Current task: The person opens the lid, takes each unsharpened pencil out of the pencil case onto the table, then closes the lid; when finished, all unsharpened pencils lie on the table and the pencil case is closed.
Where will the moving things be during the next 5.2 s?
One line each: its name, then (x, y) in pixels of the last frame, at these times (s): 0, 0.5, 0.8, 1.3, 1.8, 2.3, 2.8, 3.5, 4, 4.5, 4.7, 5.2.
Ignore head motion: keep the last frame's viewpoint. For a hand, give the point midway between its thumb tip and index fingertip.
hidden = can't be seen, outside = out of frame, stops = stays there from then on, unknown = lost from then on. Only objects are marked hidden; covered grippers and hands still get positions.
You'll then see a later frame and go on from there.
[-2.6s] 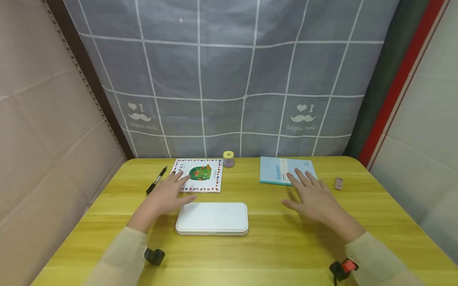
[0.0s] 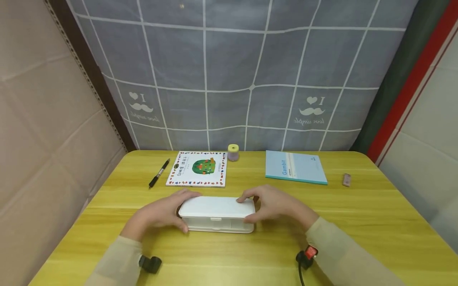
white pencil case: (217, 214) (217, 214) (218, 209) (218, 203) (219, 202) stops
black striped pencil: hidden hidden hidden hidden hidden hidden hidden (218, 210) (223, 200) (259, 193) (268, 191) (287, 190)
left hand: (194, 214) (192, 208) (189, 206) (184, 199) (188, 201) stops
right hand: (240, 214) (241, 205) (244, 190) (248, 180) (250, 184) (252, 185) (239, 204) (239, 211) (248, 200) (280, 192) (289, 191) (306, 191)

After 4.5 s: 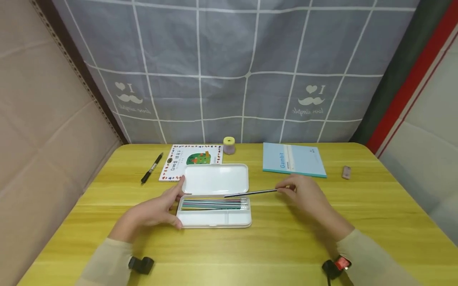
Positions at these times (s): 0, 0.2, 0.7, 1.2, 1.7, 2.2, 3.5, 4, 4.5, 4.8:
black striped pencil: (256, 192) (266, 190) (285, 188) (290, 188) stops
right hand: (278, 191) (288, 189) (305, 189) (312, 188) (311, 188) (302, 182) (237, 206) stops

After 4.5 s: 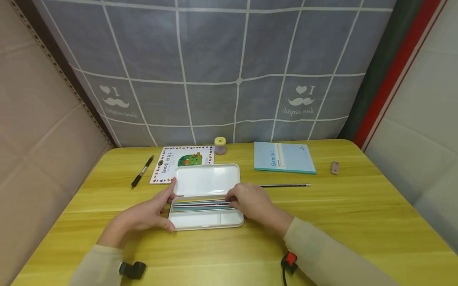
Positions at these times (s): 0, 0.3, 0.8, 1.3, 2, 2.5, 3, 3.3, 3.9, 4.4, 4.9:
green striped pencil: hidden hidden (201, 211) (203, 209) (212, 207) (234, 197) (261, 193) (268, 192) (279, 192) stops
right hand: (227, 205) (225, 206) (224, 210) (226, 210) (238, 204) (259, 195) (281, 190) (289, 190) (299, 191) stops

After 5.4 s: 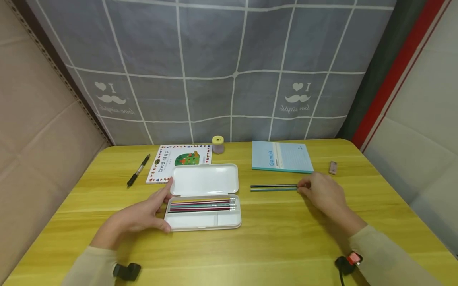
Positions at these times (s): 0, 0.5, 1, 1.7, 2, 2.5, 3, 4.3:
blue striped pencil: hidden hidden hidden hidden hidden (202, 204) (204, 206) (235, 198)
right hand: (299, 190) (285, 187) (258, 190) (230, 202) (228, 204) (228, 204) (229, 205) (260, 198)

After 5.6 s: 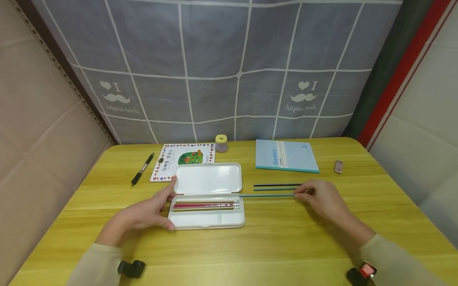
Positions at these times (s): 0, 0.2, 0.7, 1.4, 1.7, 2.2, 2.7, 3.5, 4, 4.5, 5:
blue striped pencil: (271, 195) (276, 195) (283, 197) (285, 196) stops
red striped pencil: (205, 204) (205, 204) (205, 204) (205, 204) (205, 204) (205, 204) (205, 204) (205, 204) (205, 204) (205, 205) (214, 200)
right hand: (296, 195) (301, 196) (307, 198) (310, 197) (310, 196) (302, 190) (266, 192) (235, 202) (230, 205) (230, 206) (239, 200)

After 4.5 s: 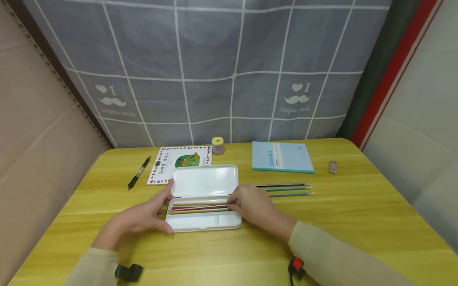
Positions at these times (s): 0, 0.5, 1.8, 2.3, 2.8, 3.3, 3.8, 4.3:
red striped pencil: (203, 207) (212, 202) (249, 196) (263, 197) (273, 198) (281, 200) stops
right hand: (227, 207) (236, 201) (273, 200) (287, 199) (297, 199) (305, 200) stops

